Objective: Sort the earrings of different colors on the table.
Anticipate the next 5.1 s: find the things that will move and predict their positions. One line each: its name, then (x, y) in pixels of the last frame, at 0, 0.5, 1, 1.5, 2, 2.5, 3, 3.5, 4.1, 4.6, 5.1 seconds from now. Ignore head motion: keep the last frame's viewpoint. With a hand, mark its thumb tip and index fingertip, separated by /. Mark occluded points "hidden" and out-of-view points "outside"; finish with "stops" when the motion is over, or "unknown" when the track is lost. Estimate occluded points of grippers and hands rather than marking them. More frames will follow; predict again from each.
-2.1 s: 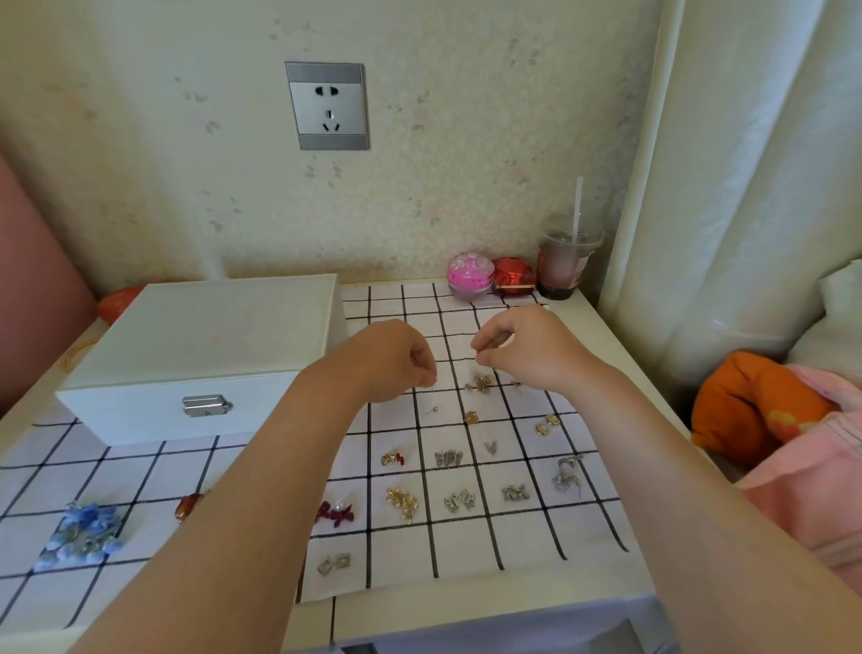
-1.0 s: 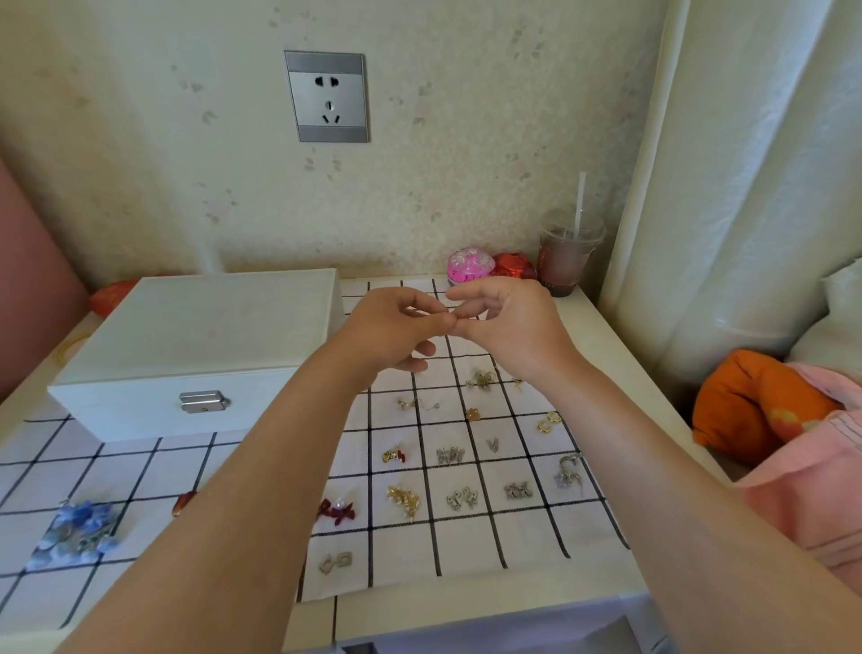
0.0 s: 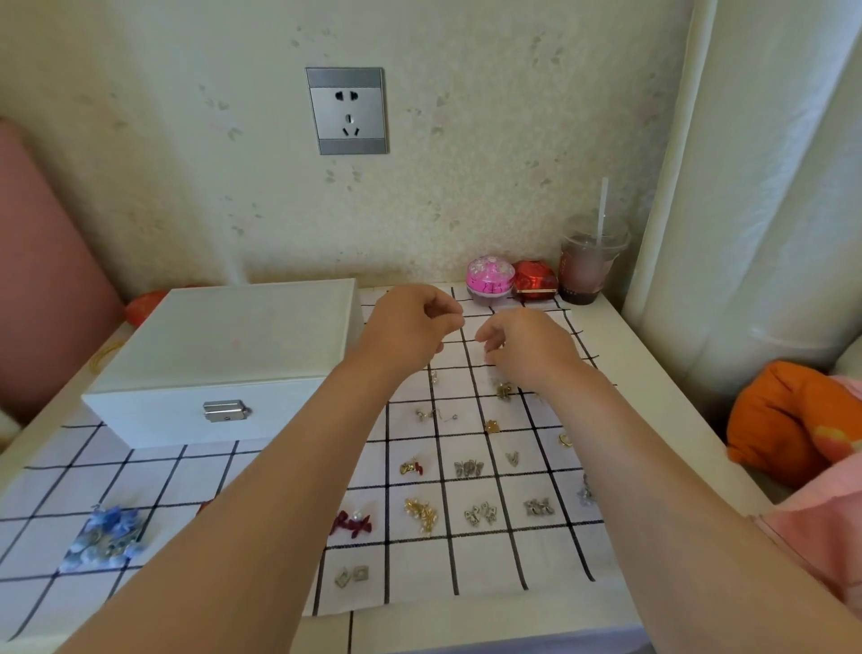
small olive-gold earring: (505, 390) (505, 390) (505, 390) (505, 390) (492, 380) (510, 401) (508, 338) (515, 338) (520, 414) stops
small silver earring: hidden hidden hidden hidden hidden hidden hidden hidden hidden (520, 403) (522, 431)
left hand: (459, 314)/(460, 315) (472, 348)/(482, 346) (487, 357)/(499, 336) (479, 339)/(469, 334) (420, 391)/(420, 390) (502, 420)/(498, 404) (504, 341)/(508, 342) (517, 345)/(517, 331) (509, 414)/(512, 415) (448, 389)/(463, 385) (462, 410)/(464, 410)
right hand: (490, 353)/(476, 337) (496, 365)/(483, 370) (484, 355)/(493, 365) (491, 332)/(490, 346) (488, 370)/(486, 375) (506, 408)/(511, 409) (508, 319)/(495, 331) (515, 335)/(510, 342) (519, 414)/(515, 413) (503, 397)/(494, 387) (517, 435)/(515, 429)

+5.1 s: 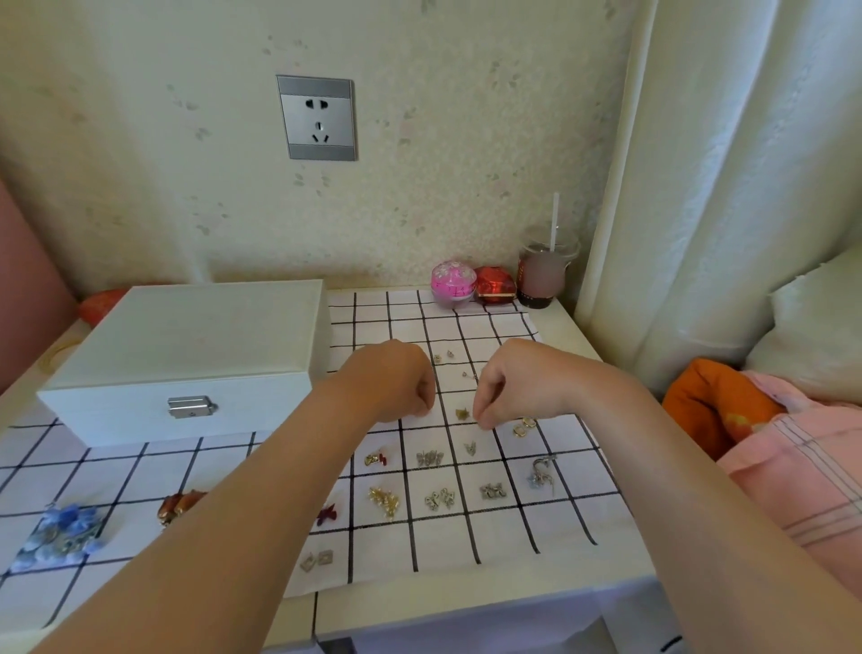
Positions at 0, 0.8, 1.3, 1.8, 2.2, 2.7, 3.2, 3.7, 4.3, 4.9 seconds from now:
small silver earring: (480, 423) (491, 445) stops
left hand: (425, 405)/(427, 405) (470, 362)/(475, 358) (424, 348)/(425, 354) (423, 401)/(424, 398) (449, 361)/(448, 341) (442, 331)/(444, 331) (424, 346)/(429, 349) (419, 352)/(423, 352) (438, 364)/(445, 366) (452, 381)/(456, 379)
right hand: (476, 427)/(473, 421) (498, 356)/(486, 348) (472, 370)/(466, 366) (470, 374)/(466, 375) (446, 334)/(445, 342) (491, 336)/(478, 334) (462, 376)/(460, 375) (437, 348)/(432, 341) (461, 348)/(454, 346) (503, 391)/(484, 382)

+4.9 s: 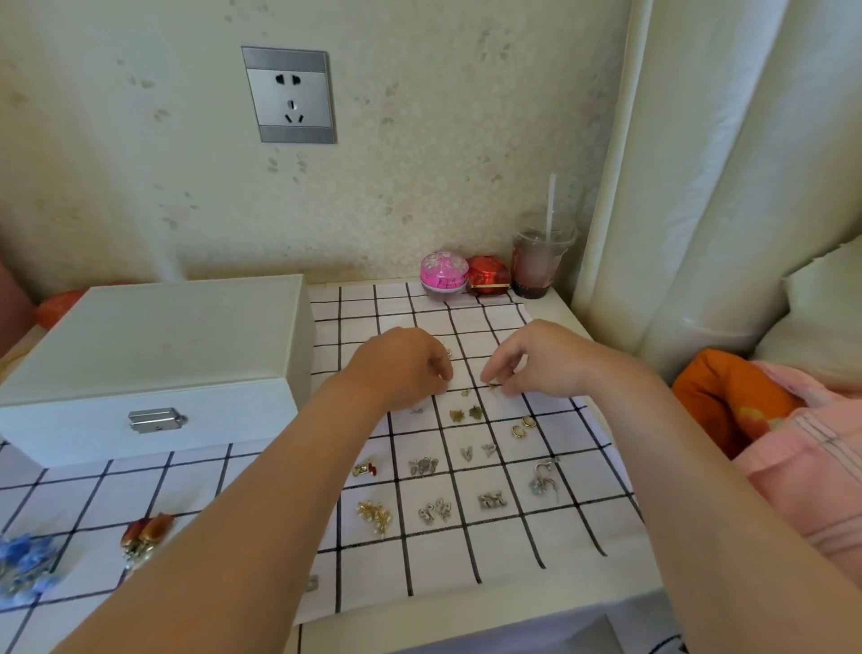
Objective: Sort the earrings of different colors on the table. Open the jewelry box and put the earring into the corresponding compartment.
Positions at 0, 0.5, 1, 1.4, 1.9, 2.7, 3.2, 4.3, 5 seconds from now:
left hand: (445, 380)/(450, 377) (468, 366)/(474, 359) (455, 330)/(456, 323) (434, 343)/(446, 337) (453, 365)/(453, 360) (433, 374)/(436, 377) (476, 324)/(464, 321) (216, 335)/(221, 311) (174, 406)/(120, 456)
right hand: (500, 389)/(480, 380) (498, 376)/(488, 372) (453, 322)/(456, 301) (461, 394)/(459, 388) (475, 368)/(475, 366) (476, 360)/(469, 356) (470, 344)/(468, 330) (279, 368)/(252, 305) (206, 411)/(202, 340)

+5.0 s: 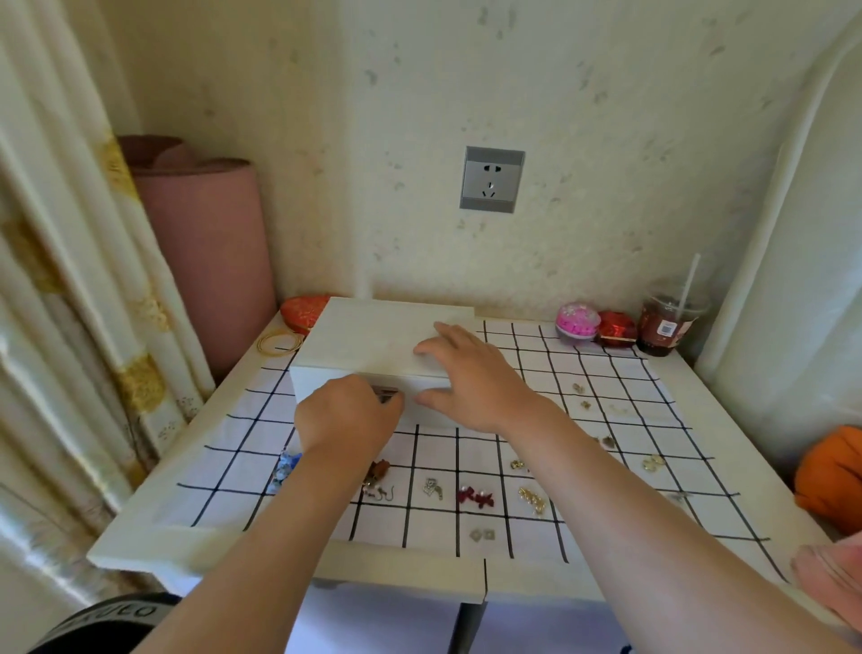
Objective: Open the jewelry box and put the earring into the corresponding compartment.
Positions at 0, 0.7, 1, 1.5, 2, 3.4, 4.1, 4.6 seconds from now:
white jewelry box with hinged lid: (387, 344) (379, 316) (384, 282) (402, 262) stops
blue flower earring: (288, 468) (288, 468) (288, 468) (288, 468) (288, 468) (305, 470) (343, 366) (352, 348)
left hand: (394, 388)/(365, 414) (399, 384)/(360, 417) (377, 313)/(364, 284) (396, 305)/(376, 247) (386, 338)/(365, 303) (302, 466)/(308, 457) (340, 370)/(345, 370) (349, 345)/(357, 344)
right hand: (418, 395)/(417, 345) (425, 336)/(432, 302) (448, 294)/(446, 293) (445, 317)/(467, 274) (431, 339)/(460, 305) (309, 470)/(306, 467) (333, 365)/(329, 361) (356, 344)/(351, 331)

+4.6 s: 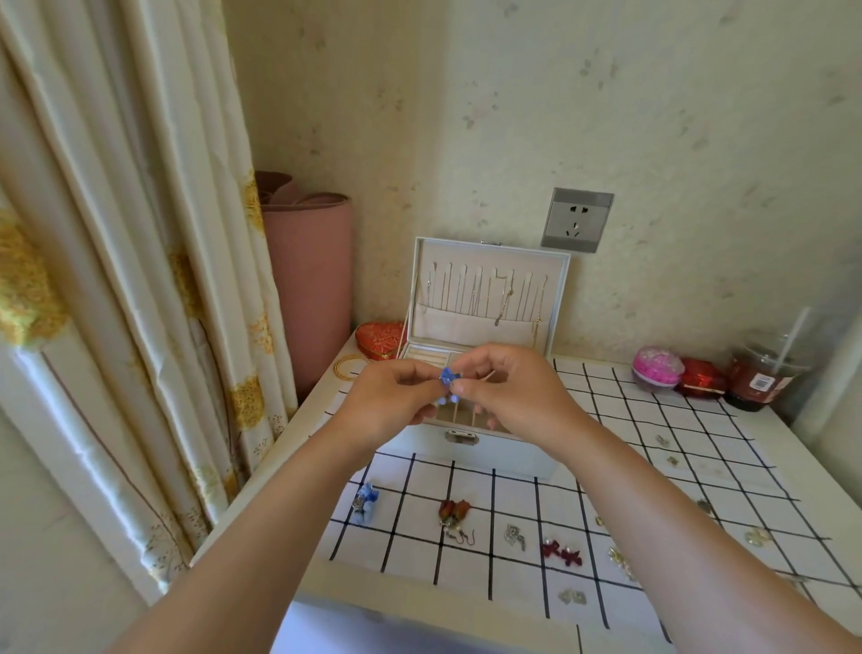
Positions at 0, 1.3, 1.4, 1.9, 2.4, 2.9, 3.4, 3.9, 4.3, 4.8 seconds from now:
blue flower earring: (447, 384) (445, 412) stops
blue flower earring: (364, 500) (364, 500) (364, 500) (366, 497) (382, 460) (419, 390) (434, 375) (459, 382) (450, 404) (445, 407)
left hand: (444, 381)/(451, 380) (430, 429)/(442, 404) (425, 425)/(435, 403) (366, 489)/(380, 464) (387, 452)/(381, 449) (421, 386)/(420, 393) (433, 367)/(436, 370) (440, 403)/(452, 403) (446, 414)/(451, 405) (435, 403)/(442, 386)
right hand: (452, 381)/(448, 368) (466, 407)/(439, 416) (465, 404)/(440, 411) (370, 485)/(369, 475) (376, 460)/(377, 464) (427, 386)/(427, 376) (433, 375)/(435, 359) (459, 388)/(460, 378) (453, 396)/(438, 396) (452, 396)/(439, 397)

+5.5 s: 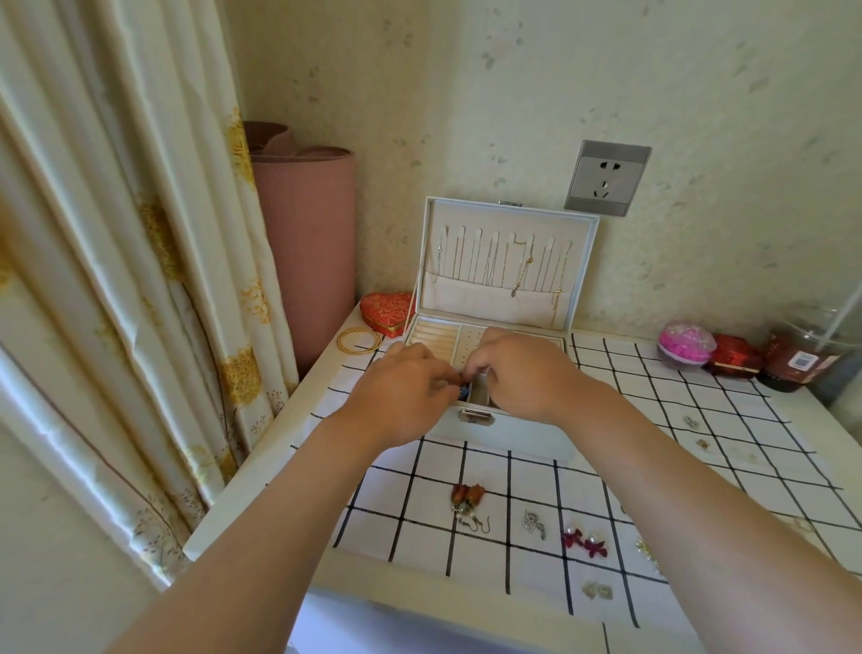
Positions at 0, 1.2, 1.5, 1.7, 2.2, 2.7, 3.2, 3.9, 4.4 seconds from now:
pair of amber hook earrings: (469, 504) (469, 504) (469, 504) (471, 497) (465, 406) (491, 354) (485, 373) (483, 387) (487, 390)
left hand: (456, 380)/(463, 367) (445, 388)/(454, 374) (460, 487)/(461, 466) (470, 500)/(469, 483) (470, 422)/(469, 399) (483, 368)/(487, 352) (480, 392)/(486, 381) (482, 384)/(474, 370) (510, 453)/(512, 450)
right hand: (485, 376)/(458, 382) (485, 374)/(464, 381) (485, 485)/(460, 467) (477, 509)/(468, 487) (473, 418)/(472, 402) (494, 349)/(494, 334) (485, 370)/(481, 352) (502, 378)/(465, 378) (512, 459)/(503, 464)

